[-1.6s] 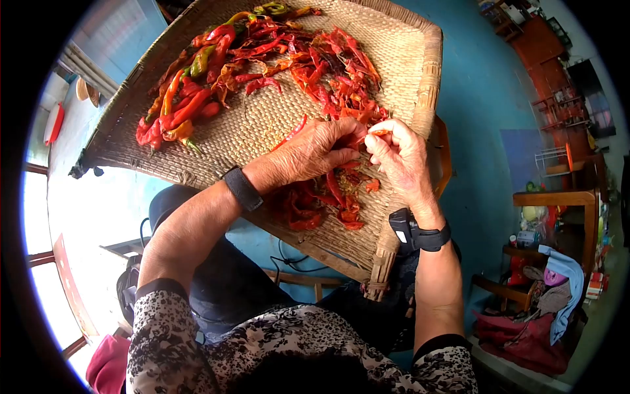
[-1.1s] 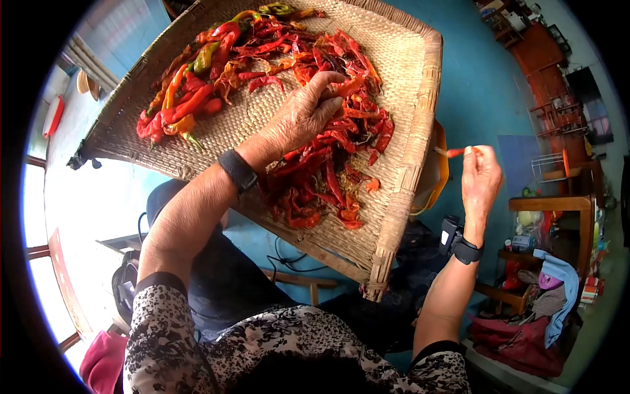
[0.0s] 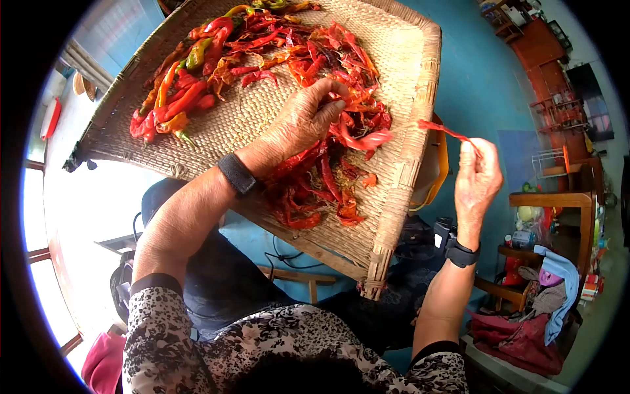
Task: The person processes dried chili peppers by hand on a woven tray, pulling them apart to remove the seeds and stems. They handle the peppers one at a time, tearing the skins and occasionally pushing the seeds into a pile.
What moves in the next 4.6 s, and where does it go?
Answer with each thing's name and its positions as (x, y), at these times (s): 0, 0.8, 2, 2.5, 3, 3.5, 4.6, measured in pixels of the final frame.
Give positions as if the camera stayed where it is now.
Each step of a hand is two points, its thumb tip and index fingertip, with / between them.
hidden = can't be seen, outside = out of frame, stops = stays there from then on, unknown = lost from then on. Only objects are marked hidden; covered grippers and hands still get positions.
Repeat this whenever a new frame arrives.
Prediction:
long red dried chili: hidden hidden (326, 171) (338, 167) (351, 177) (462, 135) hidden
left hand: (342, 101)/(344, 98) (361, 145)/(360, 140) (311, 142)/(325, 119) (328, 112)/(335, 104) (356, 135)/(362, 123) (325, 149)/(332, 138) (345, 141)/(350, 134)
right hand: (467, 139)/(470, 139) (380, 158)/(381, 142) (389, 158)/(389, 152) (464, 147)/(468, 143) (360, 144)/(368, 139) (487, 132)/(490, 126) (444, 131)/(446, 130)

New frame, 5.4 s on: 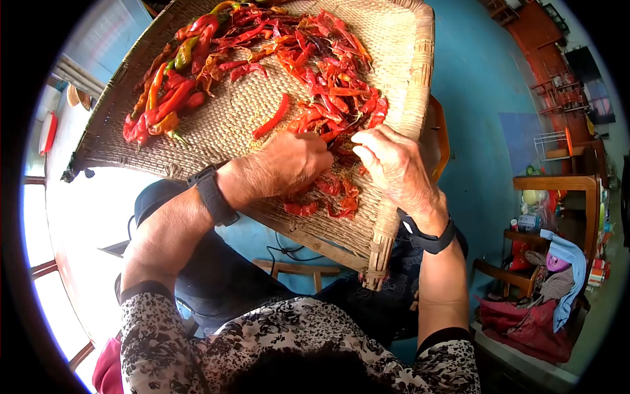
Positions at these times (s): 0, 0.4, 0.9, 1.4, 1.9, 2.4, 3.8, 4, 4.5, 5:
small red dried chili: hidden (344, 145) (357, 143) hidden hidden hidden hidden hidden hidden hidden
long orange-red chili skin: hidden hidden hidden hidden hidden hidden (342, 173) (368, 151) hidden hidden
left hand: (318, 171)/(316, 162) (343, 152)/(337, 140) (349, 156)/(350, 139) (337, 164)/(344, 156) (339, 166)/(344, 159) (339, 153)/(355, 138) (353, 156)/(368, 124) (350, 151)/(363, 137) (351, 155)/(348, 157) (339, 164)/(343, 160)
right hand: (359, 146)/(359, 137) (347, 154)/(353, 138) (378, 127)/(383, 127) (400, 113)/(402, 108) (383, 119)/(390, 116) (367, 160)/(370, 149) (367, 152)/(363, 142) (397, 131)/(394, 127) (380, 137)/(376, 126) (377, 147)/(368, 136)

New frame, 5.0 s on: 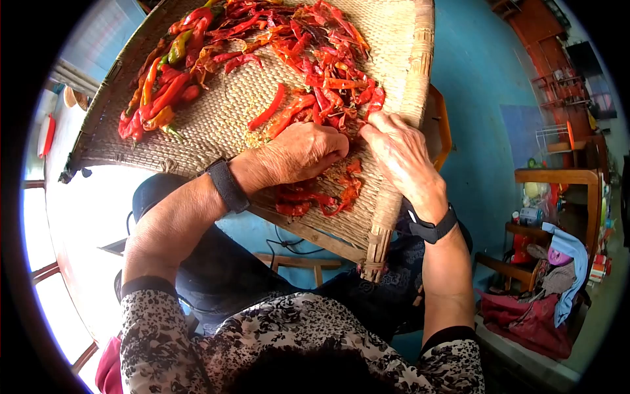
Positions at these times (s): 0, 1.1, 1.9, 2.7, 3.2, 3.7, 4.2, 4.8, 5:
wide red dried chili: hidden hidden hidden hidden hidden hidden (346, 130) (356, 123) (410, 94)
left hand: (337, 154)/(341, 151) (312, 144)/(322, 140) (339, 128)/(342, 120) (340, 126)/(338, 116) (349, 135)/(351, 123) (291, 119)/(305, 97) (341, 126)/(344, 117) (339, 105)/(340, 106) (340, 124)/(337, 117)
right hand: (376, 137)/(366, 125) (362, 139)/(354, 129) (420, 115)/(417, 105) (338, 149)/(347, 113) (354, 138)/(353, 125) (434, 118)/(436, 103) (362, 132)/(360, 120) (380, 123)/(376, 108) (428, 109)/(424, 95)

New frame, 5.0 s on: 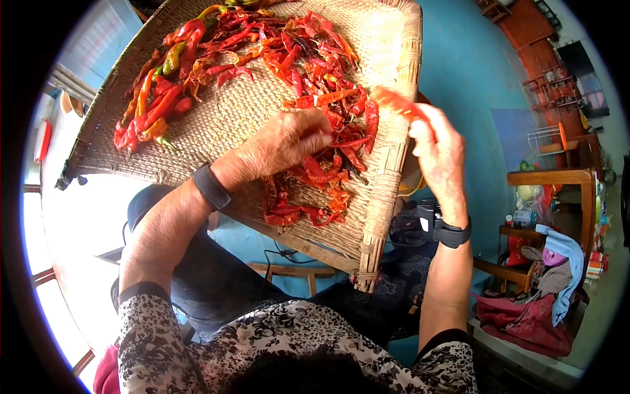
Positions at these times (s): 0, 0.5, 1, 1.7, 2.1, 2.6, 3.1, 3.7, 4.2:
red dried chili with stem: hidden hidden (326, 137) (344, 142) (330, 144) (337, 142) (365, 137) hidden hidden
left hand: (329, 135)/(326, 128) (311, 168)/(317, 158) (316, 150)/(314, 138) (337, 161)/(336, 149) (330, 149)/(329, 141) (344, 151)/(343, 142) (342, 152)/(342, 141) (313, 137)/(325, 122) (313, 142)/(325, 124)
right hand: (416, 118)/(412, 105) (412, 129)/(415, 121) (357, 159)/(361, 157) (349, 148)/(358, 140) (401, 112)/(407, 110) (378, 152)/(385, 133) (363, 141)/(372, 144) (409, 136)/(411, 127) (340, 188)/(338, 173)

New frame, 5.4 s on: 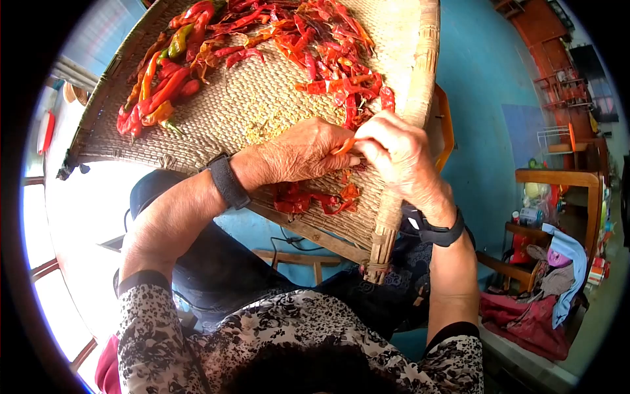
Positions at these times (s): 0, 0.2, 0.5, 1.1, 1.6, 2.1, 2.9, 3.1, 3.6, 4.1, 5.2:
slender orange-red dried chili: hidden hidden hidden hidden hidden hidden hidden hidden hidden (354, 52) (244, 74)
left hand: (351, 161)/(345, 149) (340, 158)/(346, 141) (330, 165)/(342, 148) (326, 158)/(330, 149) (323, 160)/(333, 144) (327, 153)/(340, 139) (324, 148)/(340, 135) (328, 150)/(343, 135) (330, 136)/(341, 126) (323, 55)/(334, 33) (331, 141)/(336, 135)
right hand: (362, 138)/(366, 134) (425, 110)/(428, 106) (418, 118)/(420, 102) (373, 142)/(371, 141) (458, 117)/(459, 112) (346, 168)/(349, 160) (383, 142)/(389, 143) (359, 158)/(358, 153) (361, 157)/(358, 150) (365, 157)/(358, 146) (464, 128)/(468, 121)

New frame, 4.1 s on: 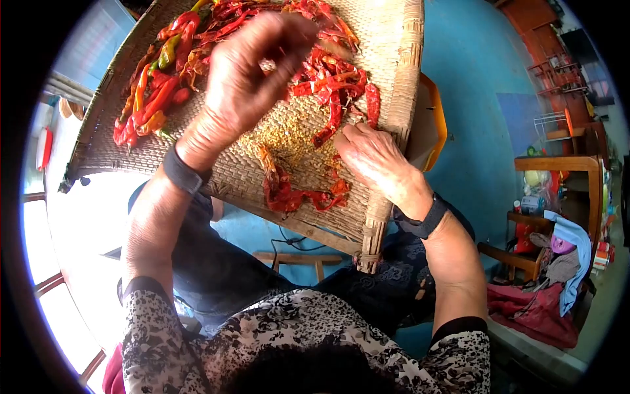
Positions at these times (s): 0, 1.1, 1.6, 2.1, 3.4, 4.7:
slender orange-red dried chili: (335, 49) (231, 80) stops
left hand: (299, 55)/(308, 32) (320, 139)/(324, 133) (317, 136)/(329, 119) (313, 142)/(322, 126) (284, 187)/(299, 156) (289, 175)/(293, 160)
right hand: (355, 152)/(347, 142) (453, 117)/(456, 110) (335, 189)/(336, 176) (435, 107)/(441, 107) (334, 179)/(329, 153) (346, 158)/(342, 148)

